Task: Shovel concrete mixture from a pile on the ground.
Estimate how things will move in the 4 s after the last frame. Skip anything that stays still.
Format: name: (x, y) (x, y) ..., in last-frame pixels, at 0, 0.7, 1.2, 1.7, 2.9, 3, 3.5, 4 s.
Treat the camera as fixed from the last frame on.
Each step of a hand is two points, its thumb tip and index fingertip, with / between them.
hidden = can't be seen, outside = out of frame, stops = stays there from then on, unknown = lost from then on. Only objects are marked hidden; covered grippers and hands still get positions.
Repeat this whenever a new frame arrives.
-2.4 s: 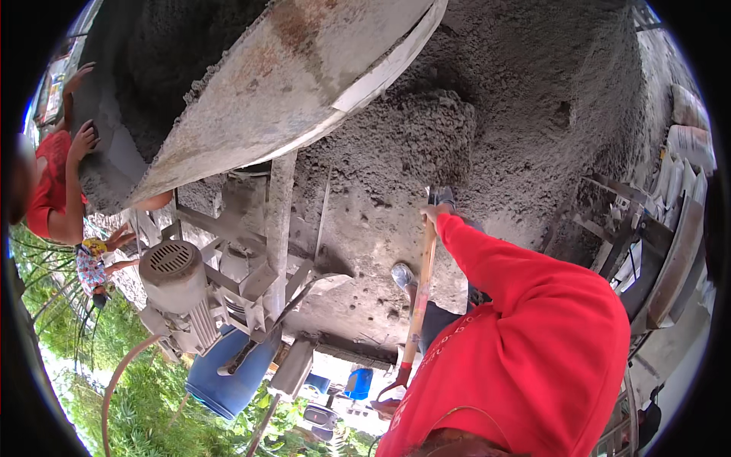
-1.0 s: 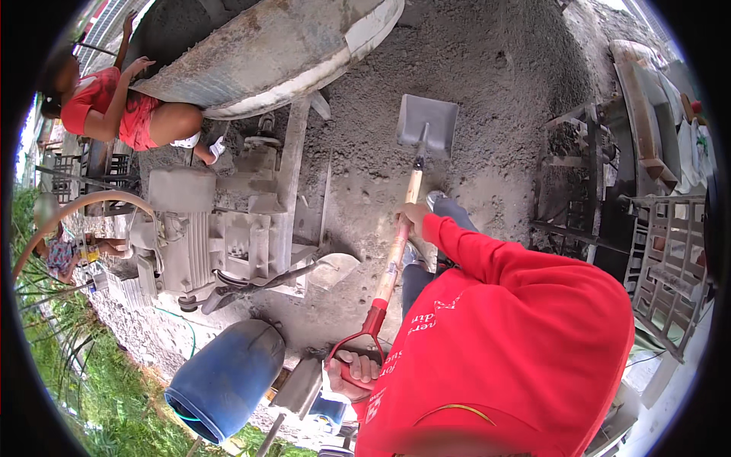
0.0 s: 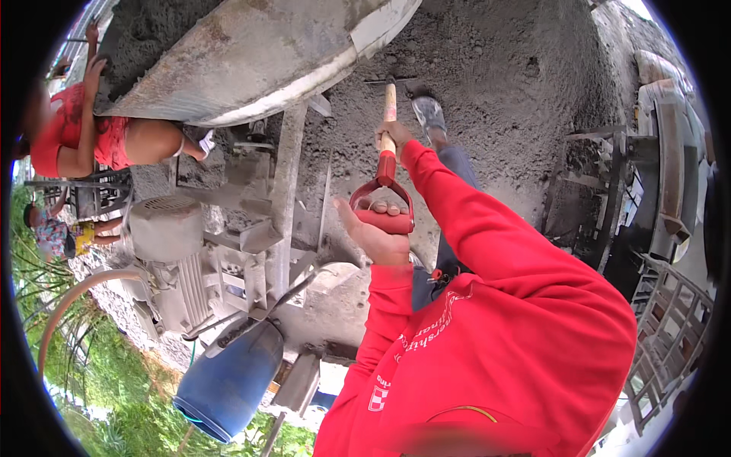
shovel with wooden shaft and red D-grip: (389, 128) (405, 155) (433, 198) (508, 82) (431, 196) (432, 185) (421, 133) (410, 166)
left hand: (341, 203)/(367, 205) (384, 279)/(404, 279) (392, 331)/(412, 329) (380, 237)/(405, 245) (370, 302)/(388, 300) (361, 301)/(383, 298) (370, 210)/(387, 212) (374, 281)/(387, 282)
right hand: (376, 129)/(378, 130) (387, 114)/(389, 117) (415, 177)/(419, 179) (505, 47)/(506, 53) (404, 181)/(407, 185) (398, 175)/(402, 179) (401, 131)/(402, 136) (399, 187)/(409, 195)

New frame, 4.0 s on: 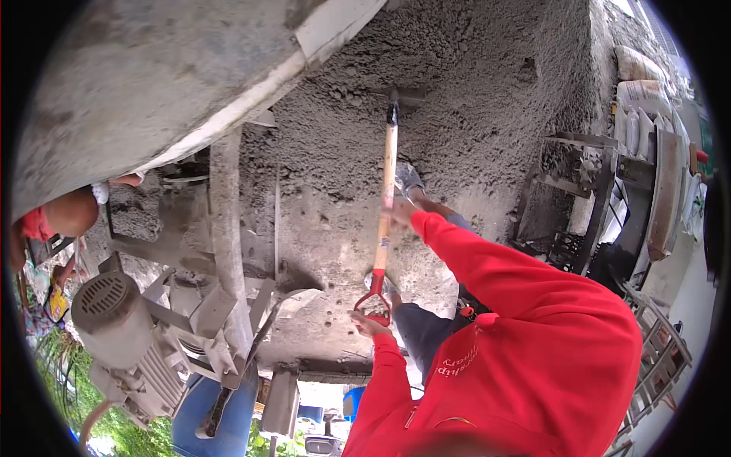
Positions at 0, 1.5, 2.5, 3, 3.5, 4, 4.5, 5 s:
shovel with wooden shaft and red D-grip: (388, 177) (682, 141) (369, 314) (365, 211) (370, 191) (371, 202) (459, 229) (512, 233)
right hand: (376, 208)/(386, 213) (619, 50)/(618, 53) (338, 273)/(341, 271) (346, 199)/(349, 201) (351, 146)/(360, 151) (354, 165)/(357, 166) (454, 188)/(458, 194) (527, 188)/(527, 193)

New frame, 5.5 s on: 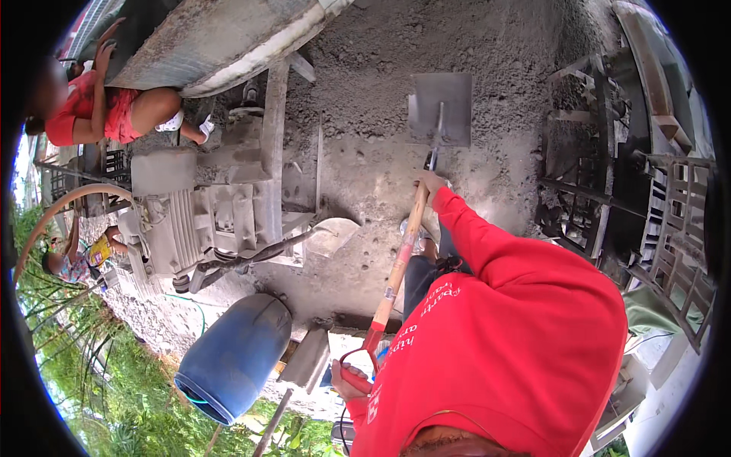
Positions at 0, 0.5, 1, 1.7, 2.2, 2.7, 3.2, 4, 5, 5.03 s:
shovel with wooden shaft and red D-grip: (418, 208) (398, 106) (382, 75) (402, 114) (406, 129) (478, 97) (450, 179) (344, 156) (373, 144) (374, 140)
left hand: (331, 362)/(345, 367) (367, 178)/(378, 180) (354, 122)/(369, 122) (378, 229)/(397, 230) (340, 281)/(362, 288) (368, 208)/(381, 216) (329, 301)/(344, 306) (315, 244)/(329, 250) (371, 254)/(388, 251) (371, 252)/(387, 249)
right hand: (419, 171)/(419, 176) (384, 122)/(387, 126) (376, 90)/(377, 92) (388, 83)/(395, 91) (397, 109)/(400, 111) (486, 76)/(495, 82) (458, 148)/(459, 152) (343, 178)/(347, 181) (353, 114)/(364, 122) (353, 113)/(362, 119)

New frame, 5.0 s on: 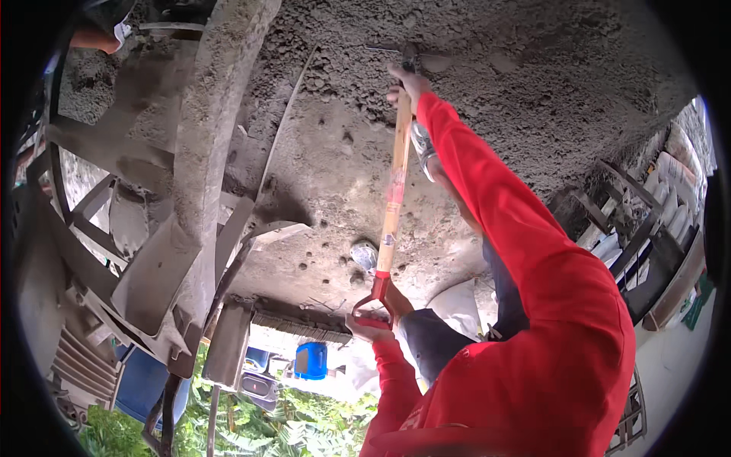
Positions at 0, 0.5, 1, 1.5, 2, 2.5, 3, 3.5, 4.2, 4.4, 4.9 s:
shovel with wooden shaft and red D-grip: (401, 149) (408, 180) (535, 243) (552, 263) (400, 343) (511, 412) (527, 214) (445, 158) (443, 215) (470, 246) (571, 242)
left hand: (343, 313)/(360, 307) (321, 373)/(342, 364) (321, 375)/(347, 381) (348, 329)/(359, 336) (280, 437)/(295, 437) outside (414, 356)/(430, 355) (352, 304)/(363, 299) (288, 424)/(309, 413) (277, 432)/(300, 428) (376, 321)/(380, 340)
right hand: (386, 80)/(389, 90) (403, 121)/(406, 127) (543, 191)/(544, 198) (589, 214)/(585, 220) (419, 270)/(414, 271) (474, 353)/(471, 354) (454, 187)/(454, 188) (430, 173)/(423, 184) (442, 160)/(445, 166) (477, 198)/(479, 204) (602, 193)/(597, 203)

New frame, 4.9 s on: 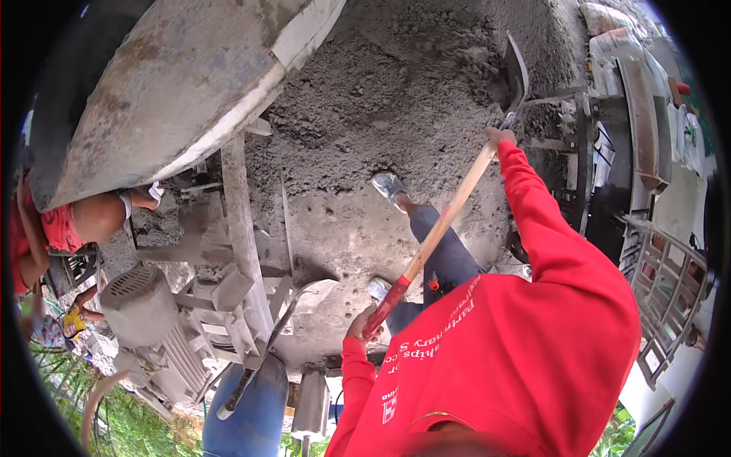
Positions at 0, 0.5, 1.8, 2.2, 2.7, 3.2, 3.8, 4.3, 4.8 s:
shovel with wooden shaft and red D-grip: (469, 183) (400, 316) (382, 310) (375, 310) (397, 375) (389, 323) (361, 306) (362, 298) (348, 226)
left hand: (366, 304)/(377, 319) (332, 425)/(344, 423) (411, 409)/(421, 404) (411, 405)/(419, 403) outside (370, 431)/(380, 427) (341, 385)/(358, 386) (338, 382)/(352, 384) (304, 307)/(321, 312)
right hand: (483, 132)/(491, 141) (401, 272)/(402, 275) (361, 281)/(368, 264) (353, 282)/(361, 260) (386, 356)/(392, 346) (382, 300)/(379, 311) (355, 319)/(358, 321) (355, 327)/(359, 322) (339, 245)/(344, 251)

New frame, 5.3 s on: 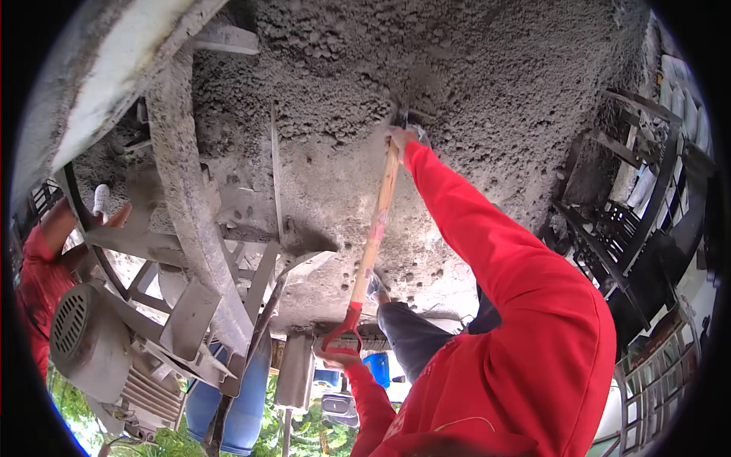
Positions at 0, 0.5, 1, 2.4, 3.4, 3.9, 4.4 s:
shovel with wooden shaft and red D-grip: (388, 183) (447, 234) (608, 129) (370, 333) (360, 172) (407, 238) (546, 208)
left hand: (312, 354)/(335, 351) (315, 375)/(341, 377) (400, 291)/(429, 304) (355, 406)/(368, 408) (344, 327)/(364, 324) (346, 414)/(369, 409) (373, 331)/(385, 351)
right hand: (375, 131)/(377, 138) (450, 187)/(452, 191) (619, 82)/(619, 94) (368, 341)/(372, 344) (342, 125)/(348, 129) (392, 189)/(395, 191) (532, 161)/(540, 171)

